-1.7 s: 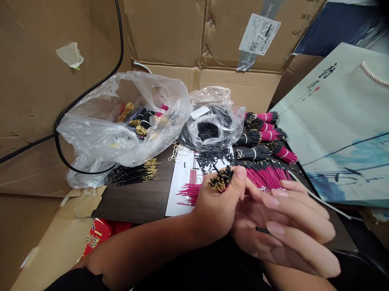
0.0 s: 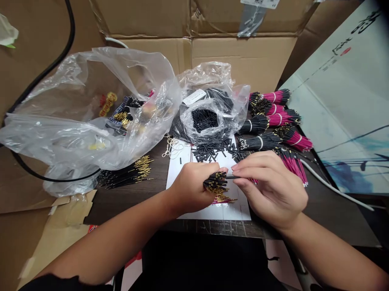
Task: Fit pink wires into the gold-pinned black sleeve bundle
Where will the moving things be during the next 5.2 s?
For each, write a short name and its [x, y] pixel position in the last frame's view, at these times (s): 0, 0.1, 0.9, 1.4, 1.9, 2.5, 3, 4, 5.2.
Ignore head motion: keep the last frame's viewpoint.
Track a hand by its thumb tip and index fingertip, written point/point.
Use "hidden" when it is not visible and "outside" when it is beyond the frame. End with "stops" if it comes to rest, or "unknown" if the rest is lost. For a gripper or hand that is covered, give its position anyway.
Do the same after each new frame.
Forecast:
left hand: [224, 182]/[215, 187] [225, 184]/[215, 190] [236, 188]/[219, 193] [233, 187]/[217, 193] [243, 196]/[221, 199] [230, 207]/[217, 207] [224, 208]/[218, 204] [232, 201]/[227, 200] [221, 183]/[211, 190]
right hand: [235, 180]/[236, 175] [235, 181]/[237, 176] [240, 184]/[243, 178] [239, 185]/[238, 179] [239, 181]/[236, 179] [240, 181]/[239, 176] [245, 195]/[241, 193] [243, 191]/[241, 187] [233, 192]/[226, 188]

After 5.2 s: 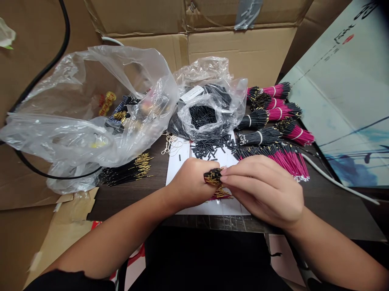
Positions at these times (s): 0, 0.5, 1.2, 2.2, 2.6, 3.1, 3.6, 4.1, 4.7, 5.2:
bundle of gold-pinned pink wires with black sleeves: [213, 177] [209, 163] [206, 181] [223, 172] [221, 168] [221, 166] [207, 149] [194, 140] [210, 152] [218, 159]
left hand: [219, 178]/[209, 185] [219, 165]/[206, 174] [229, 174]/[205, 185] [236, 174]/[223, 178] [233, 170]/[223, 177] [226, 170]/[221, 177] [225, 149]/[206, 160] [211, 136]/[196, 151] [221, 151]/[207, 161] [222, 160]/[223, 162]
right hand: [230, 186]/[222, 182] [230, 170]/[224, 149] [229, 148]/[228, 152] [238, 186]/[242, 188] [239, 184]/[241, 184] [239, 180]/[235, 182] [237, 151]/[233, 138] [214, 150]/[214, 146] [228, 145]/[223, 146] [232, 158]/[227, 158]

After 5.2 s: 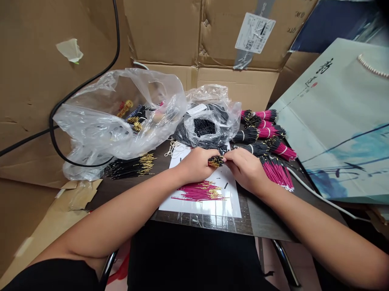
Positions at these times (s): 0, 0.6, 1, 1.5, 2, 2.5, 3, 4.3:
bundle of gold-pinned pink wires with black sleeves: [215, 162] [214, 163] [216, 164] [215, 166] [218, 165] [219, 167] stops
short black sleeve: hidden hidden hidden [228, 157] [230, 167] hidden hidden hidden
left hand: [218, 163]/[220, 165] [222, 167]/[225, 167] [228, 167]/[228, 169] [221, 166]/[226, 165] [216, 165]/[220, 163] [218, 168]/[217, 163] stops
right hand: [227, 161]/[223, 161] [230, 167]/[229, 164] [232, 167]/[230, 162] [233, 163]/[231, 158] [237, 172]/[234, 166] [232, 180]/[228, 174] [230, 181]/[228, 173] [232, 178]/[228, 174]

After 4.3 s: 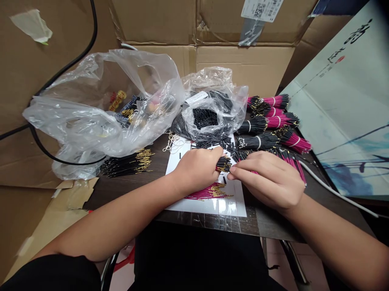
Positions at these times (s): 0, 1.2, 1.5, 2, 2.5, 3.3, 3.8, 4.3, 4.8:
bundle of gold-pinned pink wires with black sleeves: [222, 165] [227, 174] [227, 179] [226, 178] [225, 174] [225, 171] [226, 170] [224, 168] [223, 168]
left hand: [218, 166]/[218, 160] [227, 176]/[225, 172] [226, 184]/[227, 179] [228, 184]/[225, 176] [225, 178]/[222, 174] [224, 175]/[221, 173] [221, 173]/[219, 171] [219, 170]/[218, 165] [216, 170]/[216, 165]
right hand: [236, 177]/[232, 173] [242, 190]/[234, 188] [240, 193]/[235, 194] [243, 189]/[231, 187] [235, 184]/[231, 175] [236, 176]/[231, 172] [238, 178]/[235, 172] [237, 181]/[233, 171] [238, 178]/[231, 168]

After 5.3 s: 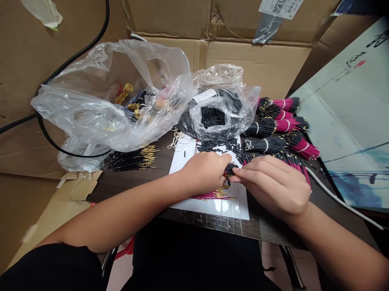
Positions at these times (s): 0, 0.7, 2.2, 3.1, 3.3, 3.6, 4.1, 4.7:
bundle of gold-pinned pink wires with black sleeves: [230, 170] [235, 177] [234, 175] [229, 168] [230, 168] [231, 169] [232, 176] [232, 175]
left hand: [227, 175]/[225, 170] [238, 183]/[233, 188] [237, 181]/[228, 176] [228, 172]/[230, 165] [228, 170]/[230, 164] [229, 172]/[233, 166] [250, 177]/[246, 181] [230, 177]/[235, 173]
right hand: [239, 181]/[236, 172] [250, 175]/[248, 170] [245, 186]/[241, 176] [245, 186]/[239, 170] [245, 190]/[240, 172] [244, 187]/[236, 176] [258, 169]/[254, 156] [262, 163]/[260, 158]

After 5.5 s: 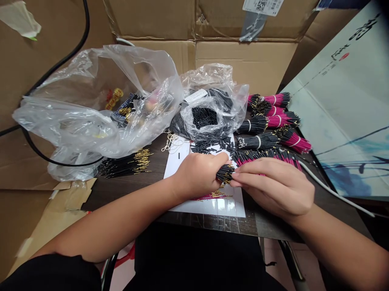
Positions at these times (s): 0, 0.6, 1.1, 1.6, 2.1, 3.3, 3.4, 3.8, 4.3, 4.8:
bundle of gold-pinned pink wires with black sleeves: [224, 173] [224, 172] [220, 170] [220, 170] [218, 163] [213, 157] [213, 157] [221, 164] [222, 168] [220, 168]
left hand: [231, 177]/[224, 168] [228, 175]/[222, 167] [219, 169]/[223, 164] [224, 173]/[230, 173] [236, 163]/[228, 174] unknown
right hand: [237, 184]/[235, 179] [234, 182]/[232, 177] [224, 195]/[224, 173] [238, 167]/[235, 159] [246, 164]/[245, 162] unknown

